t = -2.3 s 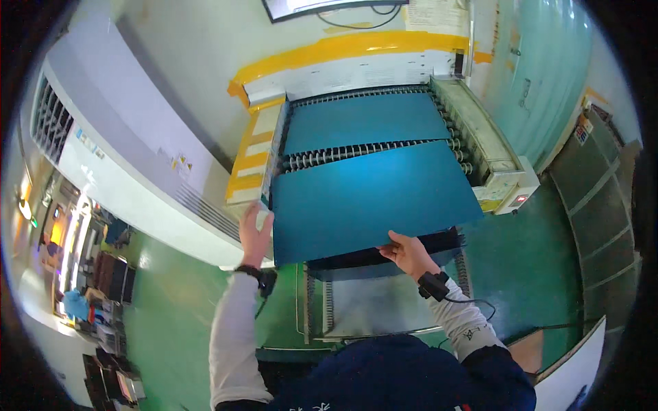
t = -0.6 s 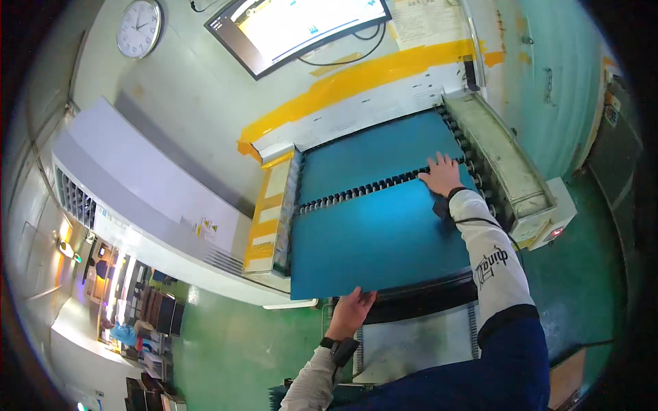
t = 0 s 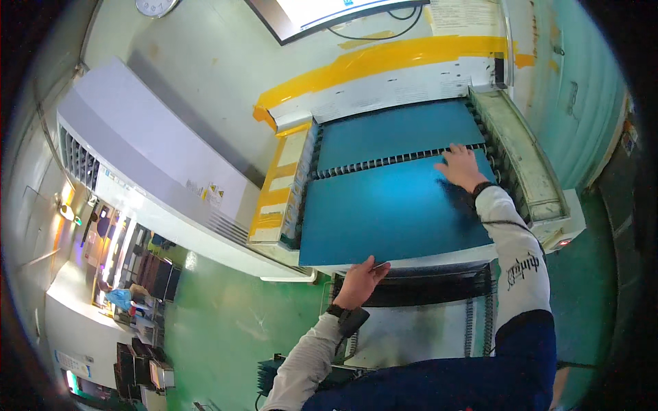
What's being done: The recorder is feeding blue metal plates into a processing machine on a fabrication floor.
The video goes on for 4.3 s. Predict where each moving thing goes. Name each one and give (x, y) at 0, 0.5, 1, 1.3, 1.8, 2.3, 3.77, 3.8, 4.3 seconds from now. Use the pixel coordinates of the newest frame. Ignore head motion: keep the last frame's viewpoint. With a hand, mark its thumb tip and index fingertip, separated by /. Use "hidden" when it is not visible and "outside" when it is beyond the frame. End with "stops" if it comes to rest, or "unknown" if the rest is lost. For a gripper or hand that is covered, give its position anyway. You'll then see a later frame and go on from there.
blue metal plate: (396, 211) (374, 215) stops
blue metal plate: (424, 300) (424, 300) (424, 300) (424, 300) (415, 301) (413, 296) (415, 291) (420, 291) (407, 307)
left hand: (372, 261)/(378, 264) (364, 259)/(374, 264) (327, 338)/(326, 336) (316, 359)/(320, 360) (346, 358)/(336, 354) (338, 355)/(333, 357) (340, 353)/(335, 344) (341, 353)/(335, 344) (332, 351)/(330, 348)
right hand: (438, 167)/(446, 155) (419, 300)/(418, 293) (416, 314)/(414, 301) (414, 319)/(410, 305) (413, 317)/(412, 307) (419, 310)/(423, 304) (426, 307)/(430, 304) (426, 307)/(431, 303) (418, 318)/(421, 316)

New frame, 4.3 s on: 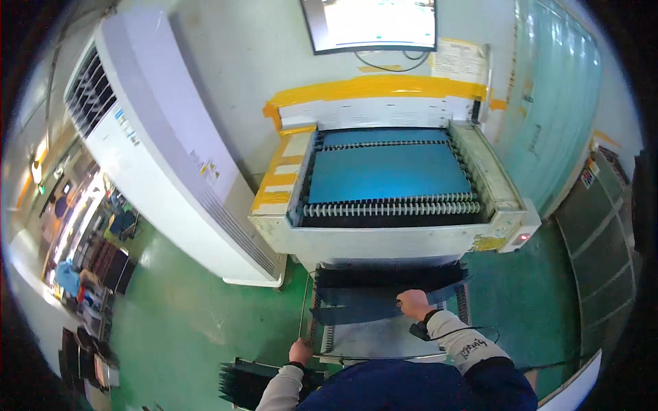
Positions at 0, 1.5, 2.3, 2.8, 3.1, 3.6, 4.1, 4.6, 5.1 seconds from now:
blue metal plate: (380, 305) (397, 229) (400, 219) (405, 211) (402, 208) (401, 202) (402, 198) (405, 194) (391, 182)
right hand: (399, 304)/(401, 303) (406, 268)/(403, 274) (402, 258)/(399, 264) (405, 251)/(401, 256) (402, 248)/(399, 254) (399, 245)/(397, 251) (400, 240)/(398, 246) (399, 239)/(397, 243) (398, 234)/(394, 241)

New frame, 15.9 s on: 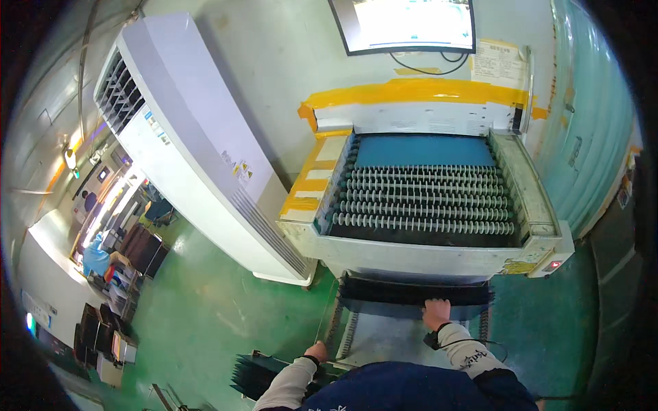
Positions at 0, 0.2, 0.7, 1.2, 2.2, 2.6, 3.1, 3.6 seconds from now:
blue metal plate: (413, 308) (414, 308) (412, 312) (404, 292) (417, 201) (416, 189) (420, 184) (421, 179)
left hand: (322, 355)/(319, 348) (326, 353)/(322, 347) (331, 355)/(329, 331) (333, 358)/(331, 331) (334, 362)/(330, 331) stops
right hand: (423, 311)/(427, 309) (426, 311)/(430, 309) (430, 317)/(434, 315) (456, 288)/(464, 281) (438, 219)/(437, 220) (422, 211)/(414, 217) (421, 221)/(423, 207) (418, 215)/(421, 201)

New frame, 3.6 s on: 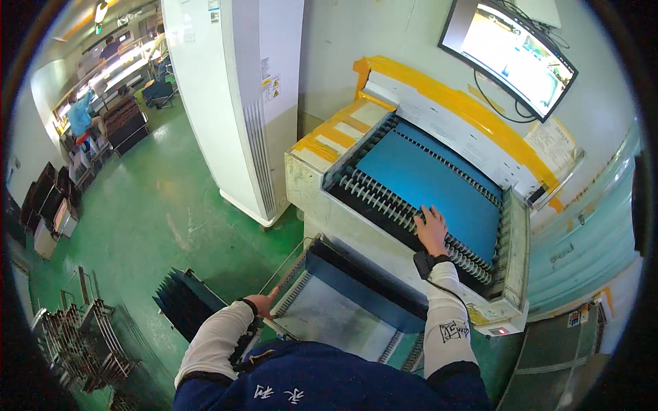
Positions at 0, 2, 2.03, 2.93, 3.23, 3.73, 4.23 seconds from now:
right hand: (416, 219)/(424, 208) (370, 310)/(374, 308) stops

